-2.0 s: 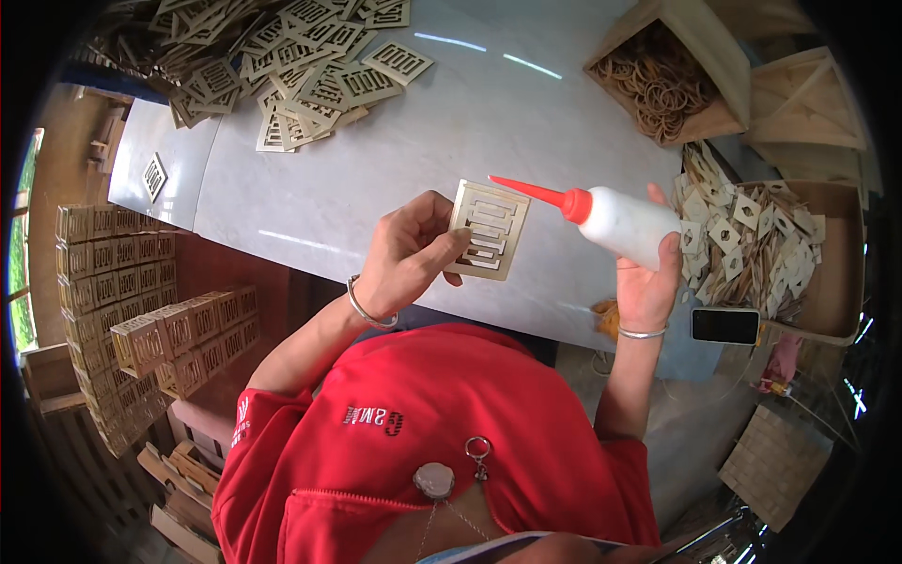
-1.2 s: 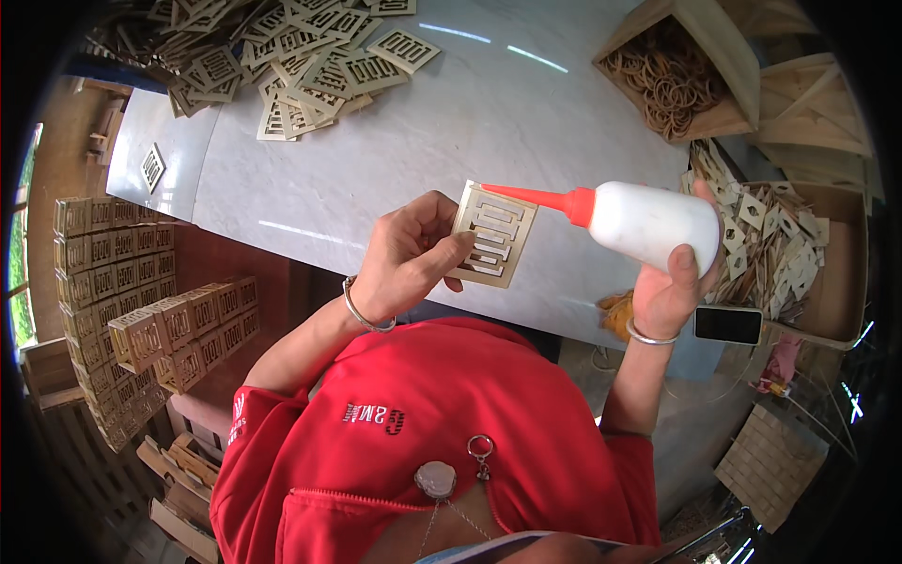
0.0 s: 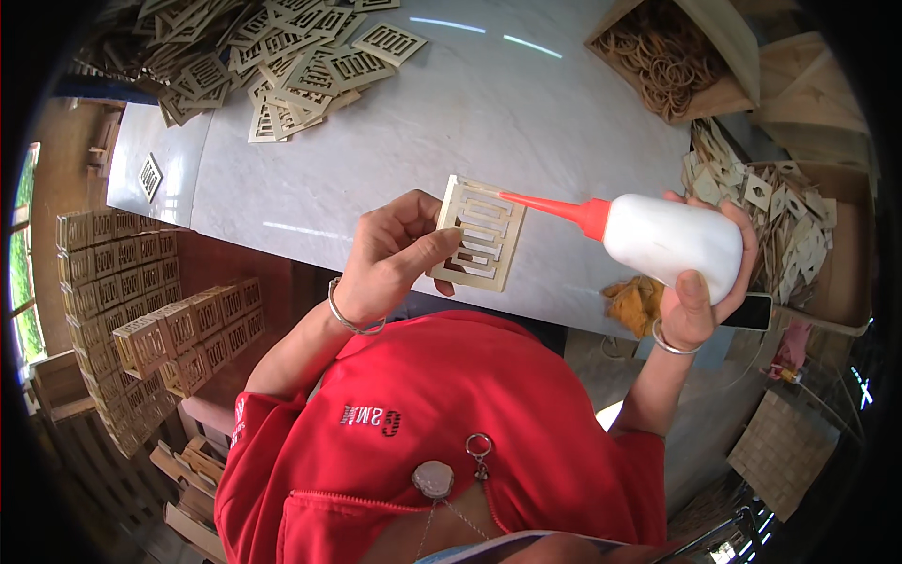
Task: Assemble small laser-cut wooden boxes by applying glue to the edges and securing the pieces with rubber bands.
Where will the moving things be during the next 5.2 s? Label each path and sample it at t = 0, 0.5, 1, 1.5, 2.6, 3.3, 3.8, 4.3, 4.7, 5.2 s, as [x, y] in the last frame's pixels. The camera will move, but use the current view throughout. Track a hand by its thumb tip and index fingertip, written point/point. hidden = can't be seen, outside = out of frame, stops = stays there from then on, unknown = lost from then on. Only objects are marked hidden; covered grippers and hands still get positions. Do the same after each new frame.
white glue bottle with red nozzle: [657, 238] [669, 248] [664, 237] [659, 249] [666, 246] [654, 242] [644, 232] [628, 239] [639, 247] [654, 260]
slotted wooden panel: [478, 234] [491, 238] [495, 232] [499, 228] [462, 181] stops
slotted wooden panel: [389, 44] [389, 44] [389, 44] [389, 44] [389, 44] [397, 46] [465, 205] [469, 251] stops
left hand: [451, 232]/[454, 231] [448, 230]/[454, 232] [446, 226]/[453, 228] [445, 221]/[451, 226] [444, 186]/[426, 176] [400, 54]/[374, 41] [461, 182]/[461, 177] [470, 217]/[462, 220] [463, 216]/[458, 217] [447, 207]/[452, 212]
right hand: [685, 272]/[730, 197] [705, 281]/[724, 213] [706, 266]/[713, 205] [703, 278]/[709, 213] [704, 254]/[662, 213] [691, 248]/[659, 210] [692, 252]/[684, 198] [665, 271]/[696, 196] [669, 273]/[704, 206] [687, 285]/[711, 227]

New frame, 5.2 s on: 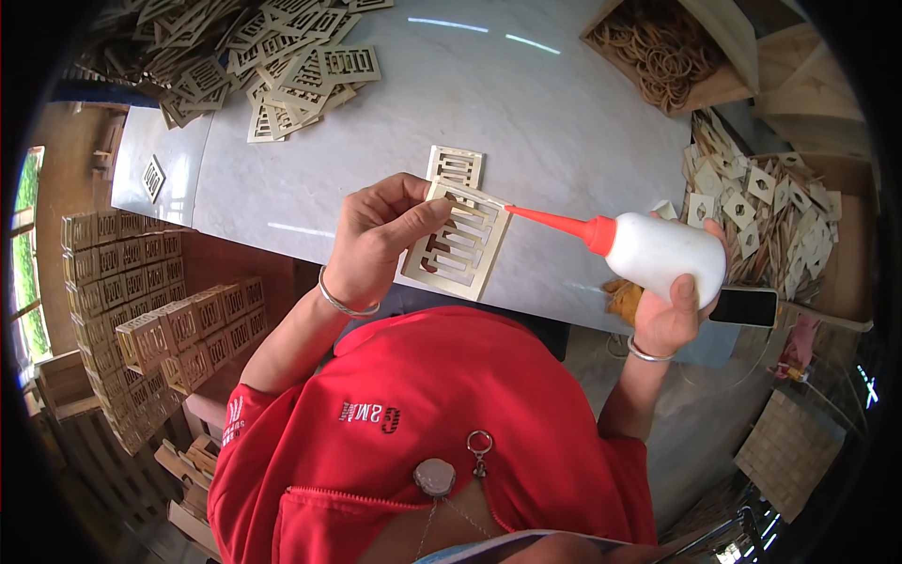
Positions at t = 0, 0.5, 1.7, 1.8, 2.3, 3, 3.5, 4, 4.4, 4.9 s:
white glue bottle with red nozzle: [653, 252] [649, 244] [630, 264] [633, 262] [629, 246] [636, 242] [636, 230] [637, 234] [655, 247] [653, 237]
slotted wooden panel: [457, 238] [463, 233] [423, 190] [428, 187] [431, 175] stops
slotted wooden panel: [348, 63] [348, 63] [348, 63] [348, 63] [349, 58] [419, 115] [482, 235] stops
left hand: [438, 200]/[444, 205] [437, 197]/[446, 200] [414, 177]/[406, 180] [420, 180]/[404, 175] [372, 68]/[358, 38] [405, 110]/[391, 108] [465, 218]/[457, 216] [462, 219]/[454, 219] [452, 216]/[450, 215] [444, 208]/[445, 211]
right hand: [686, 278]/[711, 218] [691, 262]/[693, 212] [671, 284]/[665, 225] [673, 283]/[663, 225] [670, 260]/[658, 211] [679, 261]/[676, 211] [674, 259]/[695, 189] [670, 260]/[700, 194] [687, 272]/[711, 213] [691, 256]/[694, 206]

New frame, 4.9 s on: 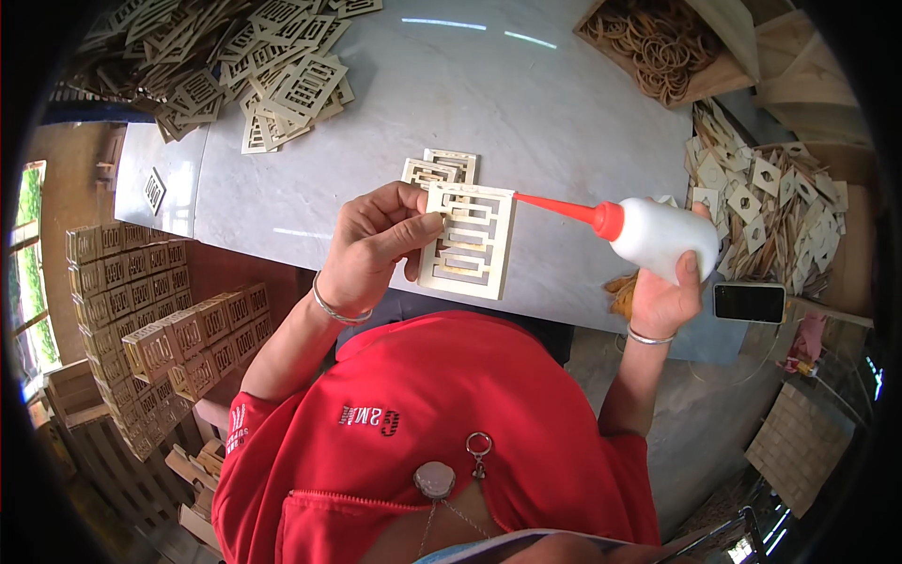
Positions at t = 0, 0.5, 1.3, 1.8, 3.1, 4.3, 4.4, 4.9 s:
white glue bottle with red nozzle: [654, 235] [646, 256] [640, 263] [638, 251] [630, 220] [658, 236] [657, 235] [644, 261]
slotted wooden panel: [467, 240] [460, 228] [397, 217] [403, 201] stops
slotted wooden panel: [309, 85] [309, 85] [309, 85] [303, 80] [460, 249] [472, 237] [471, 237] [465, 230]
left hand: [434, 214]/[436, 217] [425, 203]/[429, 207] [380, 207]/[380, 207] [332, 98]/[302, 84] [440, 232]/[441, 228] [427, 213]/[432, 215] [427, 213]/[432, 215] [420, 204]/[428, 206]
right hand: [693, 255]/[696, 202] [684, 276]/[691, 213] [683, 283]/[674, 218] [680, 267]/[669, 212] [669, 249]/[694, 172] [697, 253]/[697, 201] [695, 251]/[694, 201] [684, 279]/[689, 214]

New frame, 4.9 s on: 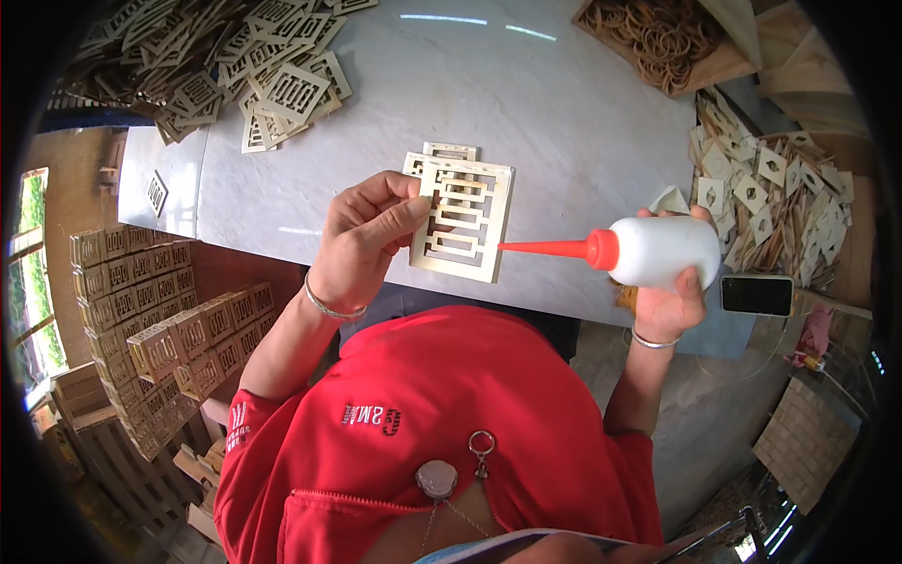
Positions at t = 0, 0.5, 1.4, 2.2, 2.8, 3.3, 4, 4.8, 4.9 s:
white glue bottle with red nozzle: [650, 251] [665, 270] [698, 281] stops
slotted wooden panel: [404, 195] [404, 195] [404, 195] [404, 195] [404, 195] [404, 195] [399, 205] [485, 229] [487, 229]
slotted wooden panel: [461, 219] [462, 211] [511, 234] [532, 235] [523, 237] stops
wooden square with center hole: hidden hidden [708, 195] [604, 191] [535, 203] [530, 204] [534, 206] [528, 203] [527, 204]
left hand: [419, 197]/[428, 198] [422, 194]/[432, 197] [487, 226]/[482, 219] [502, 270]/[520, 251] [502, 271]/[515, 254] [499, 272]/[513, 253] [392, 211]/[368, 203] [479, 222]/[461, 227] [484, 223]/[466, 228]
right hand: [691, 269]/[694, 202] [715, 291]/[707, 233] [709, 231]/[722, 230] [630, 196]/[636, 185] [556, 202]/[557, 191] [554, 209]/[554, 202] [553, 207]/[557, 208] [544, 210]/[550, 206] [544, 211]/[550, 206]

